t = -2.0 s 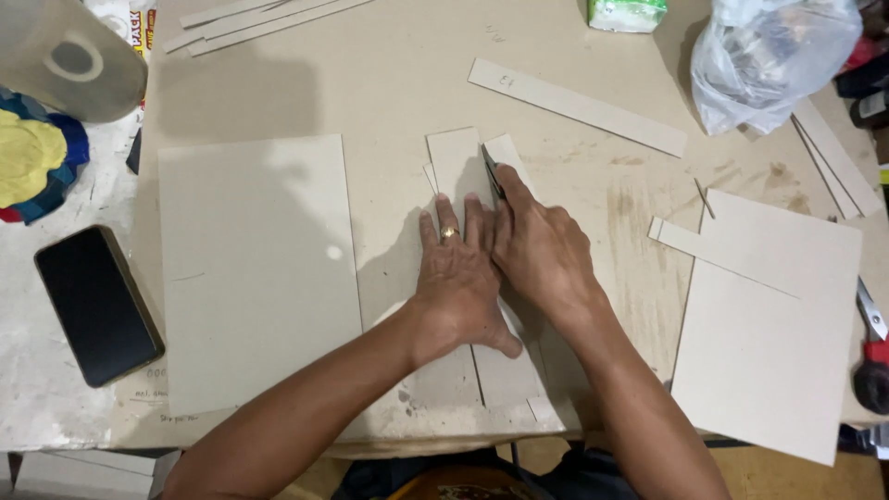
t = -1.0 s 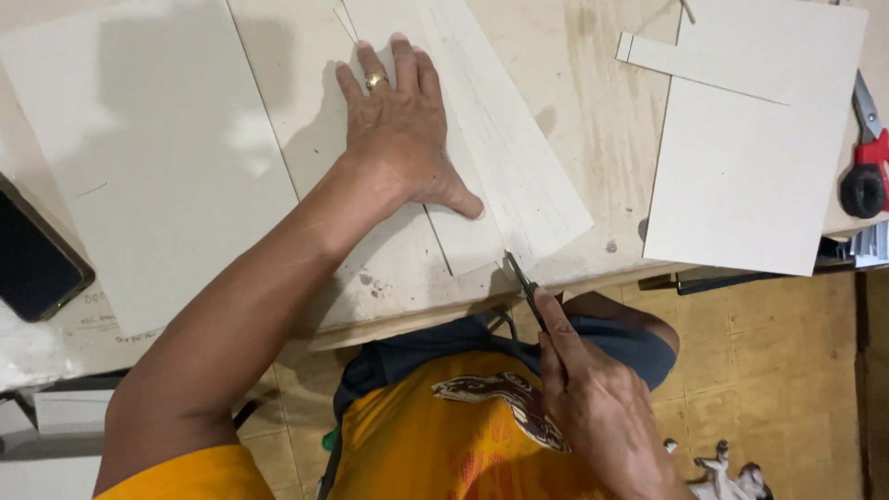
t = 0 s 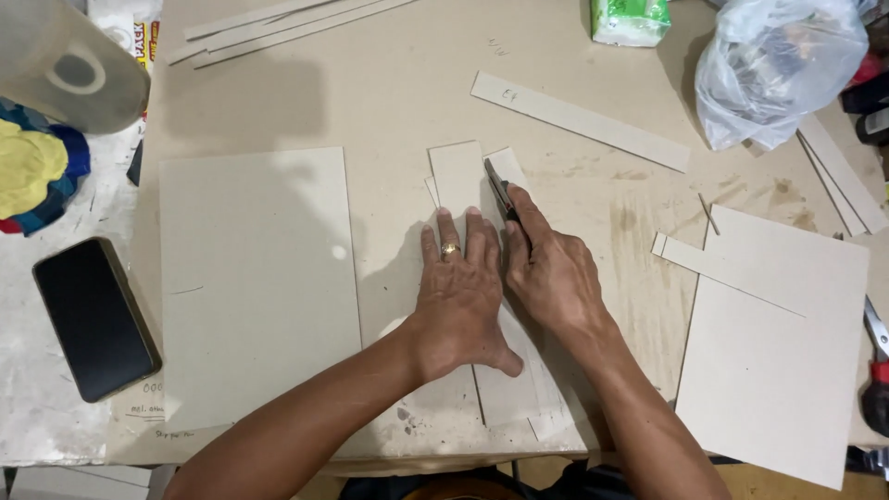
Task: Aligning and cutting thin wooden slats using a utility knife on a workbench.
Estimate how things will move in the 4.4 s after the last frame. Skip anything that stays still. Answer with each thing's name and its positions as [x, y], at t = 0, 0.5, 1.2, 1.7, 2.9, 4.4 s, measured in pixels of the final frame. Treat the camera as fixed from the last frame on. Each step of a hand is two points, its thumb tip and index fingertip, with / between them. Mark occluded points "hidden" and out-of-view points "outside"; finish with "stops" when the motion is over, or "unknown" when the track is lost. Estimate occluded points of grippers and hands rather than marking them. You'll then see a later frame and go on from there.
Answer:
utility knife: [501, 193] [517, 274] [578, 464] [575, 367] [821, 360] [848, 326]
small gauge strip with marked end: [731, 275] [731, 275] [731, 275] [731, 275] [731, 275] [492, 388]
wide straightedge slat: [478, 281] [478, 275] [476, 257] [475, 265] [477, 273] [390, 273]
right hand: [515, 231]/[510, 189] [520, 306]/[517, 257] outside/[599, 468] [540, 398]/[579, 351] [814, 371]/[802, 365] [498, 412]/[526, 362]

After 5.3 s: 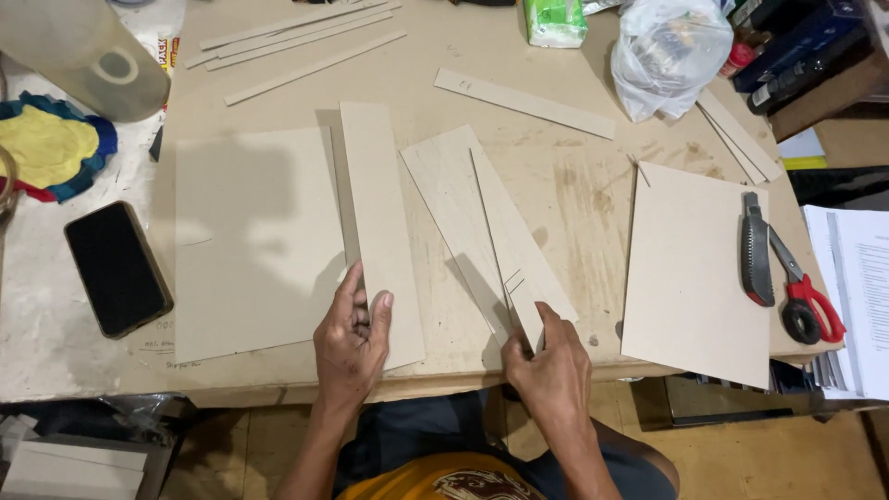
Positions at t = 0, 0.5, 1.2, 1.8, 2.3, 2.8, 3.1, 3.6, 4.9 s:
small gauge strip with marked end: [529, 319] [622, 307] [605, 287] [595, 289] [595, 311] stops
wide straightedge slat: [382, 233] [379, 225] [415, 245] [447, 225] [448, 242] [474, 239] [474, 239] [471, 242] [469, 246]
left hand: [387, 303]/[354, 263] [379, 299]/[354, 267] [411, 312]/[392, 271] [456, 320]/[427, 266] [453, 317]/[428, 263] [481, 306]/[455, 253] [482, 300]/[458, 251] [511, 326]/[480, 269] [510, 329]/[478, 270]
right hand: [518, 338]/[544, 301] [593, 318]/[599, 319] [596, 307]/[601, 266] [575, 302]/[567, 275] [558, 330]/[549, 310] [552, 330]/[543, 312] [553, 331]/[542, 312] [552, 336]/[539, 308] [551, 339]/[538, 310]

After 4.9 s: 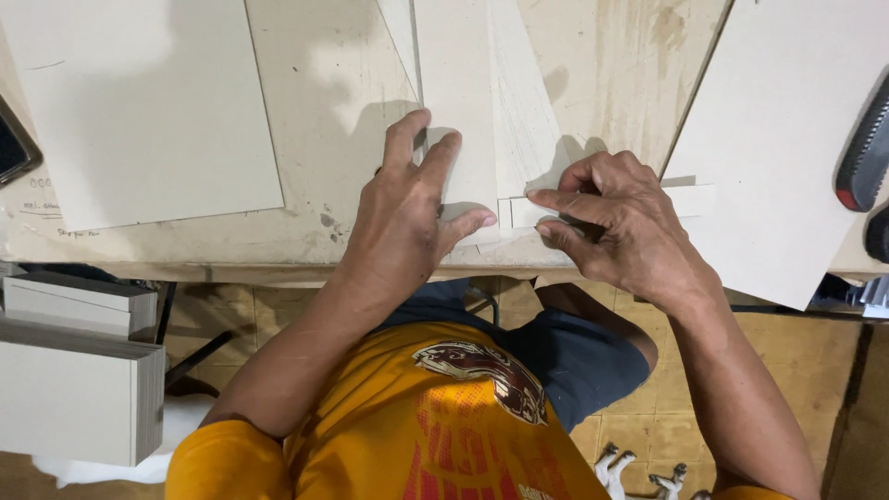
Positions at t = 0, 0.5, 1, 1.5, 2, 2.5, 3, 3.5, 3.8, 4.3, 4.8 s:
small gauge strip with marked end: [606, 207] [608, 205] [609, 204] [607, 206] [626, 189] outside outside outside outside outside outside
wide straightedge slat: [456, 92] [456, 90] [455, 85] [455, 93] [452, 70] [460, 86] [459, 80] [452, 70] [451, 71] [450, 85] [454, 87]
left hand: [488, 220]/[452, 133] [490, 227]/[468, 142] [492, 226]/[467, 151] [483, 222]/[484, 123] [496, 228]/[498, 113] [503, 243]/[501, 82] [507, 248]/[501, 63] [508, 243]/[502, 66] [510, 247]/[499, 65] stops
right hand: [542, 236]/[531, 197] [541, 235]/[530, 198] [540, 235]/[529, 196] [539, 234]/[529, 197] [562, 216]/[550, 174] outside [537, 0]/outside outside outside outside outside

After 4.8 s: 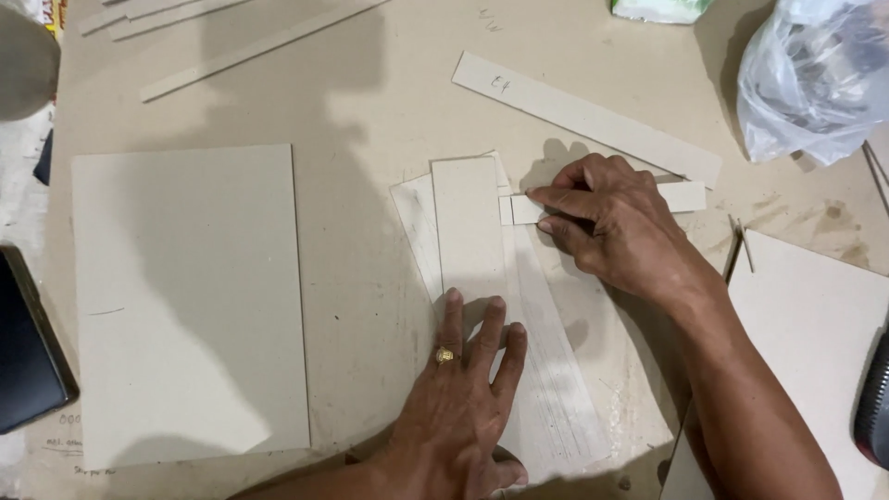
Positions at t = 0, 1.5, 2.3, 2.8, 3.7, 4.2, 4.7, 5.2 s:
small gauge strip with marked end: [601, 203] [600, 204] [599, 205] [607, 213] [623, 463] stops
left hand: [528, 482]/[522, 331] [530, 486]/[521, 332] [529, 487]/[522, 332] [515, 478]/[513, 334] [511, 473]/[510, 321] [506, 456]/[509, 325] stops
right hand: [542, 232]/[529, 195] [543, 235]/[528, 197] [542, 233]/[527, 198] [549, 242]/[538, 209] [559, 487]/[547, 446] stops

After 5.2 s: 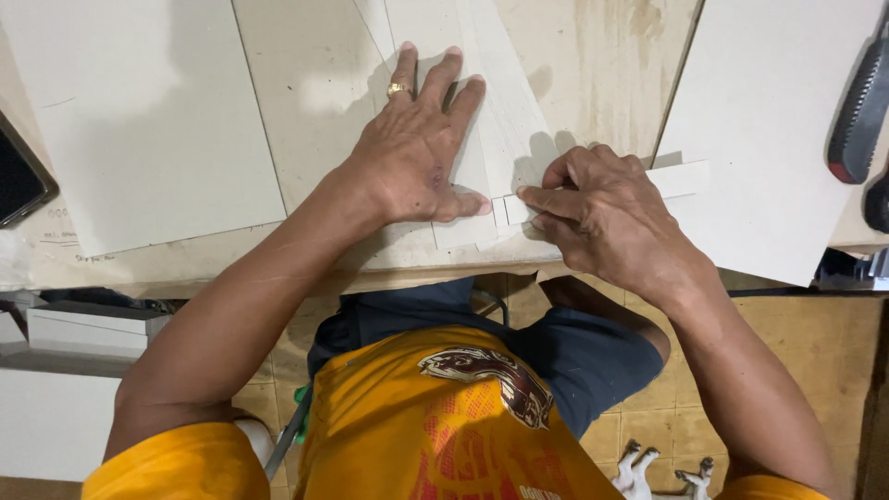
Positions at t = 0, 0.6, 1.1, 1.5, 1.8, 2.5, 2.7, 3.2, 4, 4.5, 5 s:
small gauge strip with marked end: [601, 194] [601, 194] [600, 193] [601, 189] [638, 79] outside outside outside outside outside [752, 25]
wide straightedge slat: [439, 89] [440, 89] [439, 87] [440, 82] [439, 88] [438, 84] [440, 92] [439, 91] [439, 95] [441, 95] [548, 138]
left hand: [480, 213]/[477, 81] [478, 216]/[477, 79] [477, 218]/[477, 79] [481, 215]/[479, 78] [486, 216]/[471, 64] [494, 239]/[460, 2] [495, 245]/[463, 20] [496, 243]/[467, 24] [495, 247]/[470, 25] [495, 249]/[471, 25] [538, 302]/[604, 87]
right hand: [536, 232]/[522, 195] [536, 227]/[522, 195] [537, 226]/[521, 195] [539, 222]/[523, 193] [586, 114]/[570, 68] outside outside outside outside outside [666, 36]/outside

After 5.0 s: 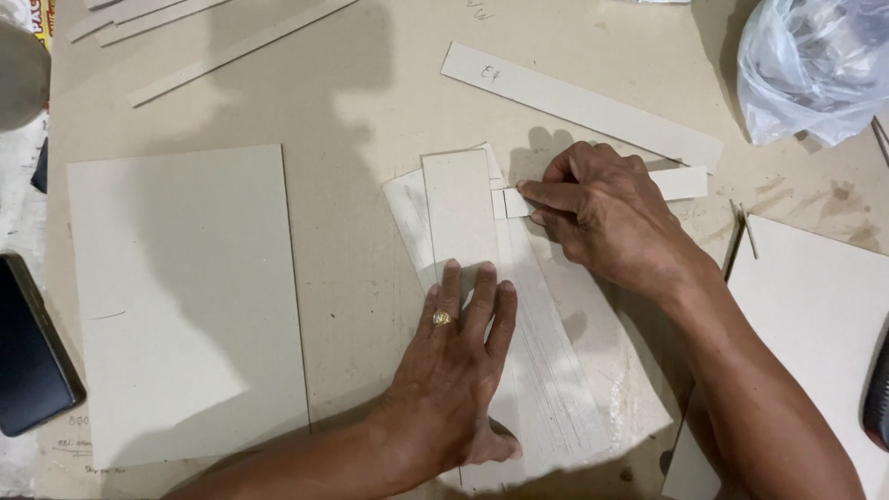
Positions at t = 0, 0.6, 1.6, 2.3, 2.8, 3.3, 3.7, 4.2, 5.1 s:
utility knife: [876, 389] [688, 211] [292, 269] [229, 276] [375, 373] [465, 446] [465, 445] [382, 348] [242, 273]
small gauge strip with marked end: [599, 193] [456, 146] stops
wide straightedge slat: [472, 317] [345, 312] [343, 321] [343, 313] [339, 310] [349, 315] [348, 312] [345, 326] [343, 315]
left hand: [515, 460]/[508, 291] [413, 402]/[351, 262] [411, 420]/[341, 268] [411, 413]/[343, 265] [383, 402]/[339, 260] [416, 408]/[343, 253] [415, 408]/[340, 250] [418, 420]/[343, 265] [408, 423]/[344, 274]
right hand: [539, 219]/[516, 194] [642, 201]/[671, 170] [375, 252]/[363, 203] [339, 250]/[323, 201] [419, 385]/[409, 322] outside/[481, 452] outside/[484, 461] [431, 340]/[425, 279] [341, 257]/[330, 203]

